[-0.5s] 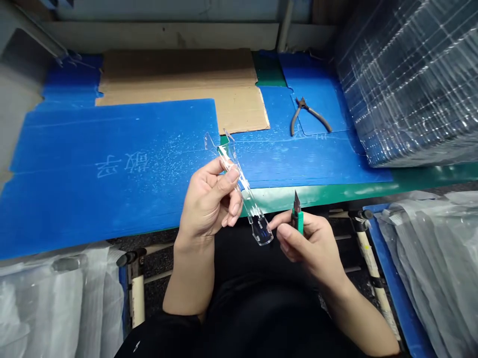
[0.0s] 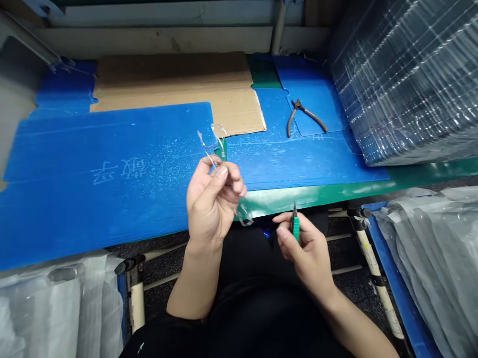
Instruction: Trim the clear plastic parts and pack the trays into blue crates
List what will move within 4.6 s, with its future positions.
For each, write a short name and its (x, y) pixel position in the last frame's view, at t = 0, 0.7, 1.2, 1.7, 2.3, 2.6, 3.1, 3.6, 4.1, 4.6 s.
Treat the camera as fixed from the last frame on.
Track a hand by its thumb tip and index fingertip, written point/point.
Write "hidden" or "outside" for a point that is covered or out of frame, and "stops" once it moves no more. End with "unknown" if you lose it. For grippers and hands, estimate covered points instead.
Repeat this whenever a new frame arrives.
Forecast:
clear plastic part: (226, 177) (255, 213) (251, 208) (248, 208) (266, 227) (271, 232) (277, 239) (281, 242) (279, 242) (277, 241)
green utility knife: (296, 226) (299, 226) (298, 232) (301, 231) (316, 215) (308, 206) (287, 239) (291, 244) (289, 243) (287, 238)
left hand: (234, 170)/(222, 166) (265, 223)/(271, 216) (267, 220)/(270, 217) (266, 220)/(269, 218) (275, 232)/(277, 234) (272, 241)/(279, 238) (267, 235)/(279, 250) (274, 239)/(281, 252) (269, 237)/(279, 253) (268, 237)/(279, 252)
right hand: (280, 227)/(276, 221) (302, 232)/(293, 210) (305, 239)/(293, 216) (308, 238)/(296, 215) (301, 215)/(294, 200) (298, 207)/(290, 207) (297, 244)/(285, 218) (305, 248)/(290, 222) (300, 247)/(288, 220) (296, 244)/(286, 215)

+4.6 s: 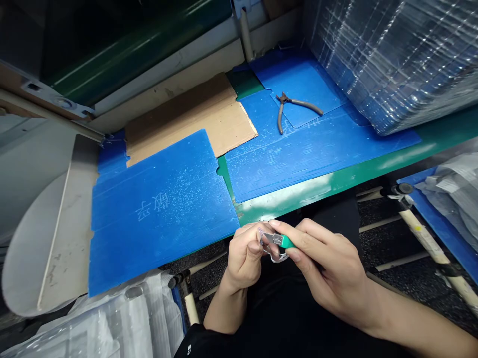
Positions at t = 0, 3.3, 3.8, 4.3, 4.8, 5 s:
green utility knife: (285, 241) (260, 102) stops
brown-handled cutting pliers: (293, 108) (293, 108) (312, 119) (283, 212) (271, 227) (269, 230)
clear plastic part: hidden hidden outside (217, 166) (245, 195) (244, 196)
clear plastic part: hidden hidden outside (269, 130) (297, 176) (296, 175)
clear zigzag plastic runner: hidden hidden outside (242, 150) (272, 189) (270, 188)
right hand: (291, 246)/(271, 220) (267, 111)/(269, 100) (313, 134)/(318, 128) (278, 226)/(280, 228) (266, 243)/(267, 241) (262, 242)/(266, 243)

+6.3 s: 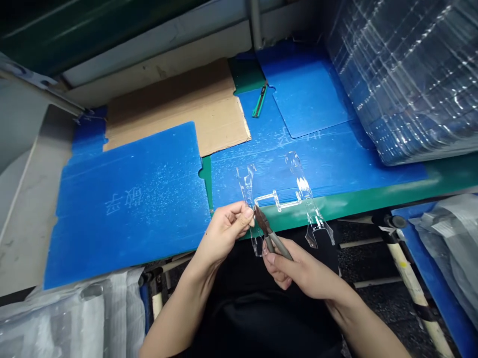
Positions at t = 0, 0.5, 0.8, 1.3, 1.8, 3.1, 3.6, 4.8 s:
brown-handled cutting pliers: (272, 238) (300, 260) (301, 269) (273, 252) (218, 259) (198, 265) (199, 263) (256, 252)
clear plastic part: (250, 209) (245, 185) stops
clear plastic part: (306, 199) (326, 201) (332, 206) (222, 184) (198, 225) (158, 236) (161, 237) (165, 211)
clear zigzag plastic runner: (277, 202) (303, 202) (303, 202) (251, 169) (232, 214) (198, 222) (205, 225) (182, 152)
left hand: (254, 207)/(247, 225) (270, 166)/(258, 167) (320, 185)/(325, 188) (226, 187)/(219, 201) (195, 234)/(197, 244) (165, 246)/(172, 255) (173, 246)/(176, 256) (185, 163)/(168, 155)
right hand: (261, 251)/(267, 258) (291, 281)/(297, 282) (292, 289)/(299, 291) (261, 268)/(266, 273) (212, 276)/(219, 278) (192, 283)/(202, 281) (195, 283)/(202, 284) (251, 267)/(262, 272)

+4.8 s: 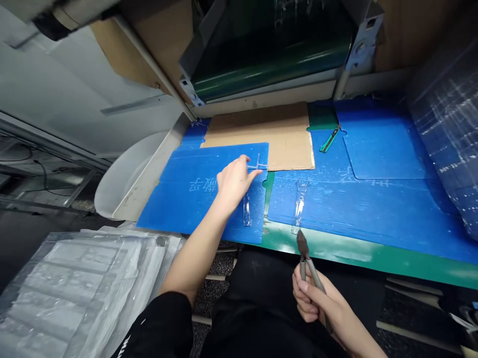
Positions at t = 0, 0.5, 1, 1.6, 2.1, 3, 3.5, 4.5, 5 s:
green utility knife: (329, 139) (329, 139) (329, 139) (321, 177) (307, 243) (323, 251) (303, 271) (297, 271) (327, 260)
brown-handled cutting pliers: (308, 266) (373, 228) (390, 165) (392, 174) stops
clear plastic part: (300, 206) (300, 206) (300, 206) (290, 203) (263, 203) (264, 218) (262, 237) (260, 240) (276, 263)
right hand: (299, 278)/(303, 290) (353, 231)/(357, 236) (372, 172)/(396, 169) (331, 146)/(336, 138) (270, 246)/(276, 246) (320, 250)/(315, 235) (303, 281)/(290, 247) (308, 279)/(289, 245) (317, 263)/(313, 246)

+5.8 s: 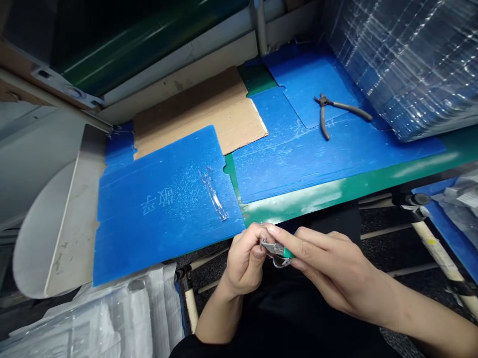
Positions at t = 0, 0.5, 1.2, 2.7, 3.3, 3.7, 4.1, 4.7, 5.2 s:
green utility knife: (283, 252) (284, 248) (289, 230) (311, 245) (308, 228) (236, 299) (224, 282) (242, 240) (265, 254)
clear plastic part: (272, 252) (272, 250) (276, 265) (274, 232) (232, 221) (153, 303) outside outside hidden
left hand: (259, 253)/(270, 254) (258, 249)/(268, 252) (266, 257)/(273, 261) (273, 233)/(281, 231) (213, 241)/(168, 234) (87, 342)/(99, 296) unknown
right hand: (296, 257)/(270, 230) (294, 257)/(268, 226) (295, 241)/(280, 209) (285, 238)/(279, 237) (270, 227)/(266, 226) (210, 312)/(208, 304) (203, 302)/(212, 290) (226, 256)/(236, 246) (258, 248)/(259, 250)

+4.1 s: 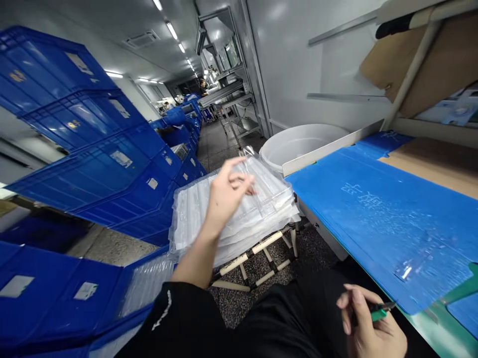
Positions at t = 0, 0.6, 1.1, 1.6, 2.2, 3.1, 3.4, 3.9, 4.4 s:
green utility knife: (379, 312) (406, 320) outside outside outside outside outside outside outside
clear plastic part: (415, 259) (415, 259) (415, 259) (411, 259) (453, 308) (424, 311) (426, 324) outside outside
left hand: (256, 174)/(249, 157) (266, 157)/(261, 160) (289, 168)/(277, 163) (440, 250)/(419, 244) (458, 310)/(462, 320) (476, 356)/(464, 345) outside outside outside
right hand: (351, 289)/(347, 287) (379, 297)/(373, 299) outside/(408, 353) outside outside outside outside outside outside

